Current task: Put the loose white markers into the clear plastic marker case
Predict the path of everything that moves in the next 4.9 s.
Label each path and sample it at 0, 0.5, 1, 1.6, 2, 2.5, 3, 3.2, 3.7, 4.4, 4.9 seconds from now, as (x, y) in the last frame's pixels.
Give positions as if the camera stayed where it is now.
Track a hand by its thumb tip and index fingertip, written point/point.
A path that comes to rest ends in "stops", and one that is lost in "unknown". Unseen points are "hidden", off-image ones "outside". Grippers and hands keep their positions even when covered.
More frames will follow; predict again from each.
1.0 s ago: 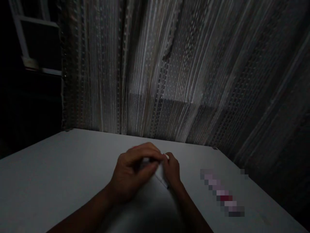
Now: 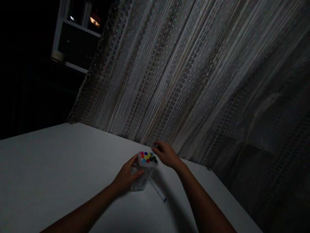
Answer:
clear plastic marker case: (143, 172) (143, 171) (144, 170) (144, 171) (142, 173) (146, 171) (145, 170) (144, 168) (143, 165) (140, 167) (144, 164)
white marker with purple end: (158, 190) (159, 168) (160, 154) (149, 150) hidden hidden hidden hidden hidden hidden hidden
left hand: (146, 167)/(140, 153) (146, 171)/(142, 155) (147, 170)/(143, 156) (146, 170)/(142, 155) (146, 170)/(142, 157) (145, 184)/(144, 164) (145, 181)/(143, 165) (144, 169)/(140, 155) (139, 157)/(131, 147) (133, 156)/(132, 153) (136, 158)/(135, 154)
right hand: (151, 148)/(151, 145) (159, 173)/(159, 177) (166, 154)/(165, 156) (149, 147)/(150, 147) (134, 152)/(139, 151) (148, 139)/(142, 143) (147, 149)/(144, 155) (149, 158)/(153, 148) (160, 161)/(149, 162) (155, 167)/(154, 167) (163, 165)/(154, 160)

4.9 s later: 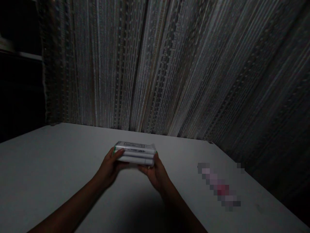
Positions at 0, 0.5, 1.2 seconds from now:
clear plastic marker case: (135, 153) (145, 151) (173, 137)
left hand: (124, 148)/(125, 144) (131, 152)/(145, 170) (140, 161)/(141, 158)
right hand: (156, 151)/(148, 147) (138, 156)/(141, 151) (170, 140)/(173, 136)

